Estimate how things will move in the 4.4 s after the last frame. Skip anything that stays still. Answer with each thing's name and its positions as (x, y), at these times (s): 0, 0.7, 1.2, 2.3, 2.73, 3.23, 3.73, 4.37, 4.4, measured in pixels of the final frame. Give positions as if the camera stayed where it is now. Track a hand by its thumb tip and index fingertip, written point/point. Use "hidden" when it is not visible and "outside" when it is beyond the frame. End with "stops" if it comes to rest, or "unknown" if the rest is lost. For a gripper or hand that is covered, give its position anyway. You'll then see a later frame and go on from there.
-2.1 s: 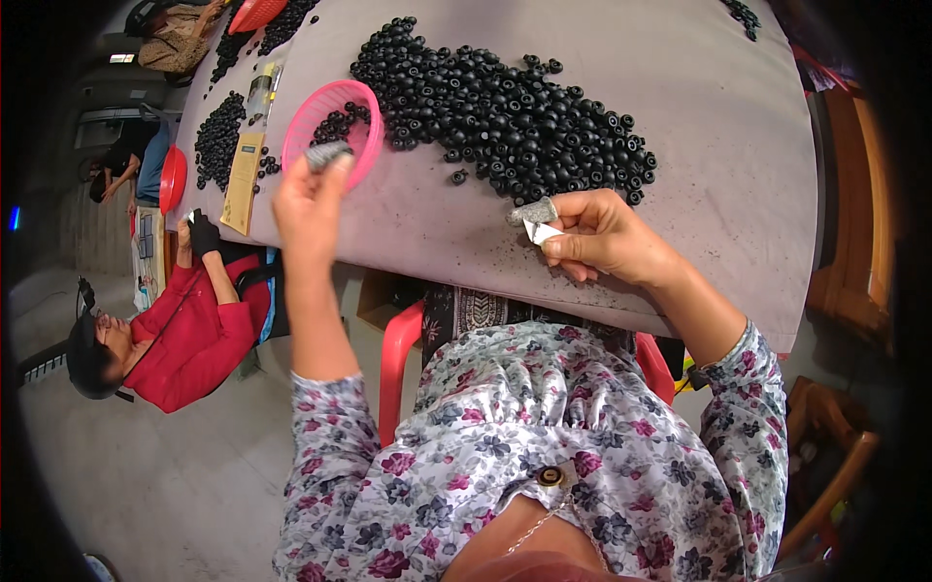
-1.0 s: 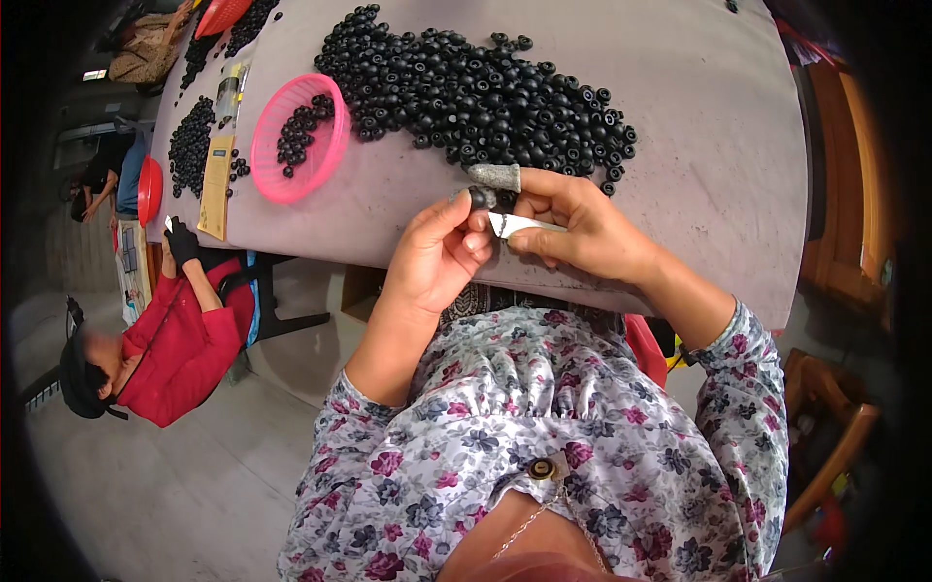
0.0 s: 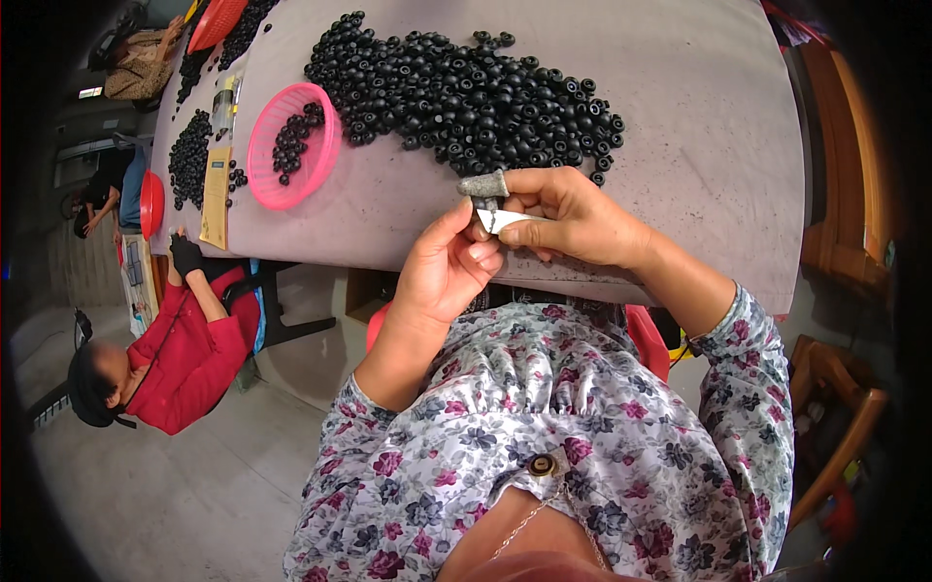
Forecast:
small blade with white wrapped handle: (497, 220) (499, 222) (500, 221) (498, 221) (498, 221) (497, 223) (503, 200) (525, 157) (525, 157)
left hand: (455, 196)/(476, 206) (452, 200)/(479, 205) (454, 202)/(473, 216) (456, 203)/(474, 213) (457, 204)/(475, 219) (455, 207)/(482, 216) (444, 207)/(474, 212) (452, 187)/(441, 185) (473, 196)/(464, 191)
right hand: (505, 237)/(474, 202) (503, 235)/(474, 211) (507, 235)/(473, 209) (504, 236)/(474, 210) (505, 237)/(477, 215) (504, 232)/(480, 222) (507, 208)/(483, 203) (527, 168)/(509, 162) (525, 169)/(507, 162)

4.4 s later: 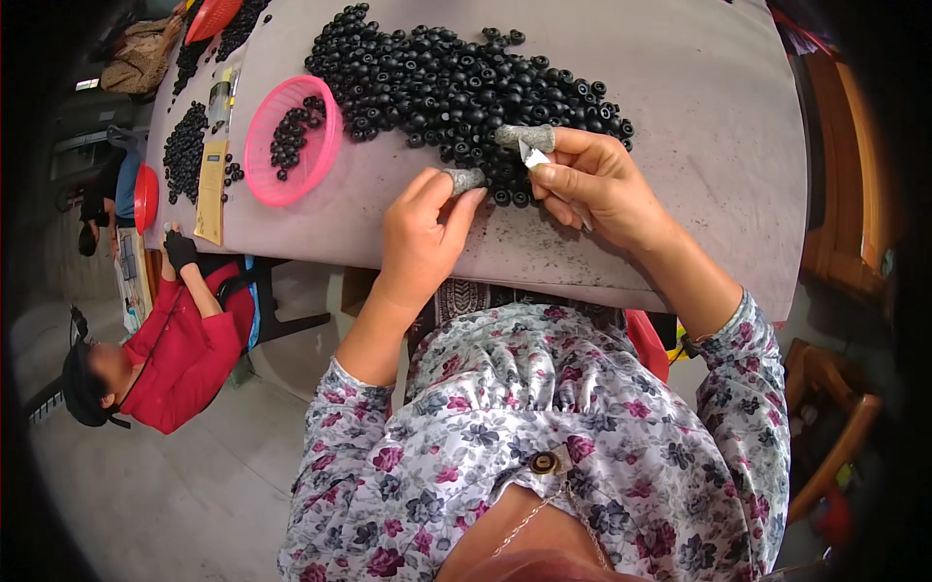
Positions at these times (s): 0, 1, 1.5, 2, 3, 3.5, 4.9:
small blade with white wrapped handle: (534, 157) (505, 220) (505, 218) (508, 218) (510, 223) (509, 224) (533, 167)
left hand: (479, 194)/(469, 189) (457, 193)/(479, 197) (460, 195)/(484, 198) (462, 200)/(486, 207) (461, 201)/(482, 213) (462, 202)/(480, 218) (397, 165)/(385, 170)
right hand: (534, 169)/(515, 161) (511, 234)/(480, 197) (510, 231)/(482, 197) (514, 232)/(484, 207) (516, 234)/(486, 216) (521, 238)/(481, 209) (535, 179)/(517, 175)

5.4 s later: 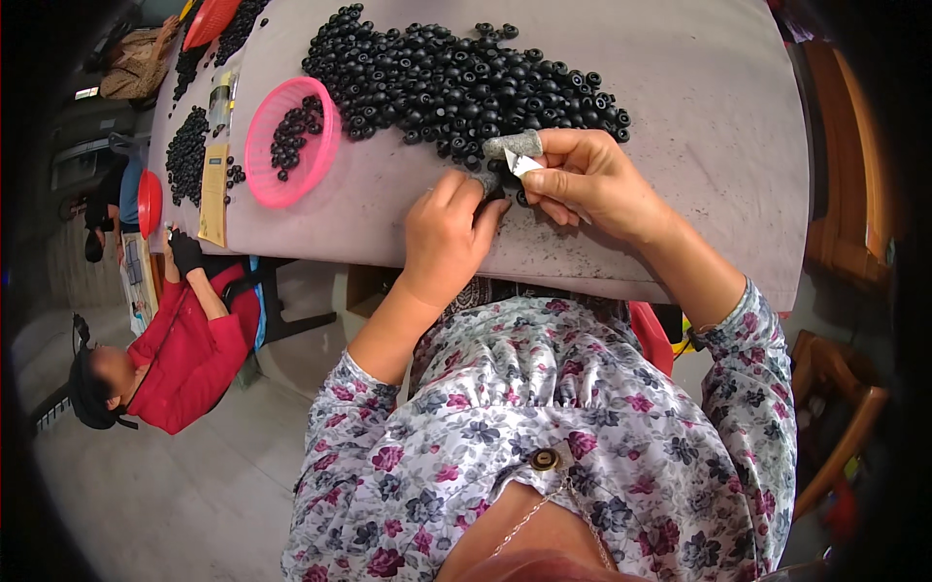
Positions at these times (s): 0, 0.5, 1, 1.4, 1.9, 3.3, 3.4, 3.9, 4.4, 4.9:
small blade with white wrapped handle: (523, 164) (509, 209) (505, 221) (506, 220) (504, 219) (508, 205) (506, 202) (530, 147) (520, 157) (513, 162)
black plastic bead: (494, 194) (482, 211) (486, 210) (485, 210) (487, 213) hidden hidden hidden hidden hidden
left hand: (494, 198)/(480, 195) (462, 205)/(478, 210) (458, 201)/(476, 214) (458, 202)/(478, 216) (462, 201)/(474, 226) (318, 151)/(318, 147) (283, 141)/(281, 140) (458, 156)/(442, 146) (446, 171)/(426, 172) (447, 188)/(432, 186)
right hand: (524, 177)/(507, 172) (517, 223)/(480, 191) (514, 238)/(479, 207) (514, 236)/(480, 208) (519, 229)/(488, 219) (517, 219)/(499, 215) (512, 215)/(486, 205) (531, 159)/(514, 151) (520, 169)/(502, 162) (511, 176)/(491, 163)

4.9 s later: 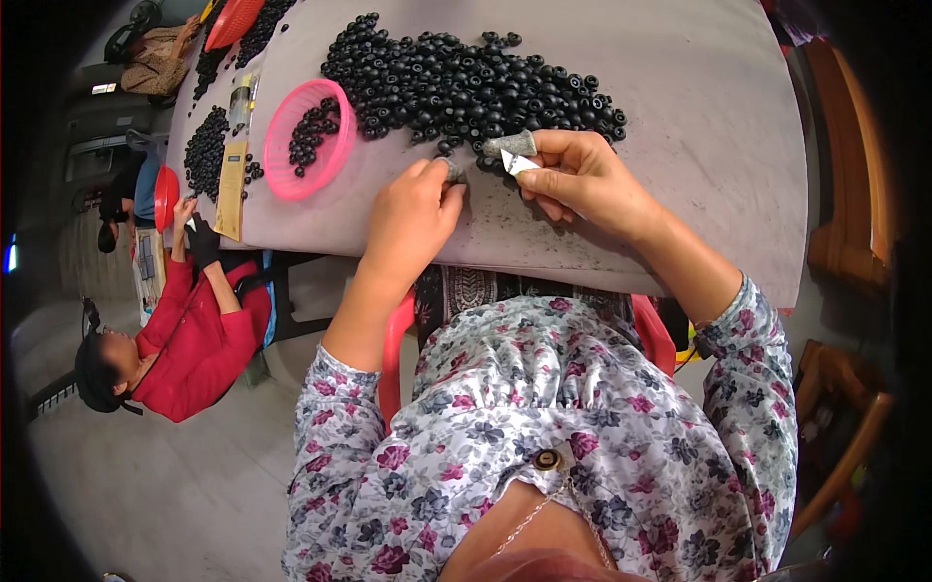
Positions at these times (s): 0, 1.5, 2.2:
small blade with white wrapped handle: (518, 163) (510, 203) (513, 197)
left hand: (457, 190)/(442, 187) (467, 183)/(497, 190) (474, 191)/(508, 192)
right hand: (516, 176)/(497, 165) (517, 219)/(491, 201) (519, 209)/(498, 207)

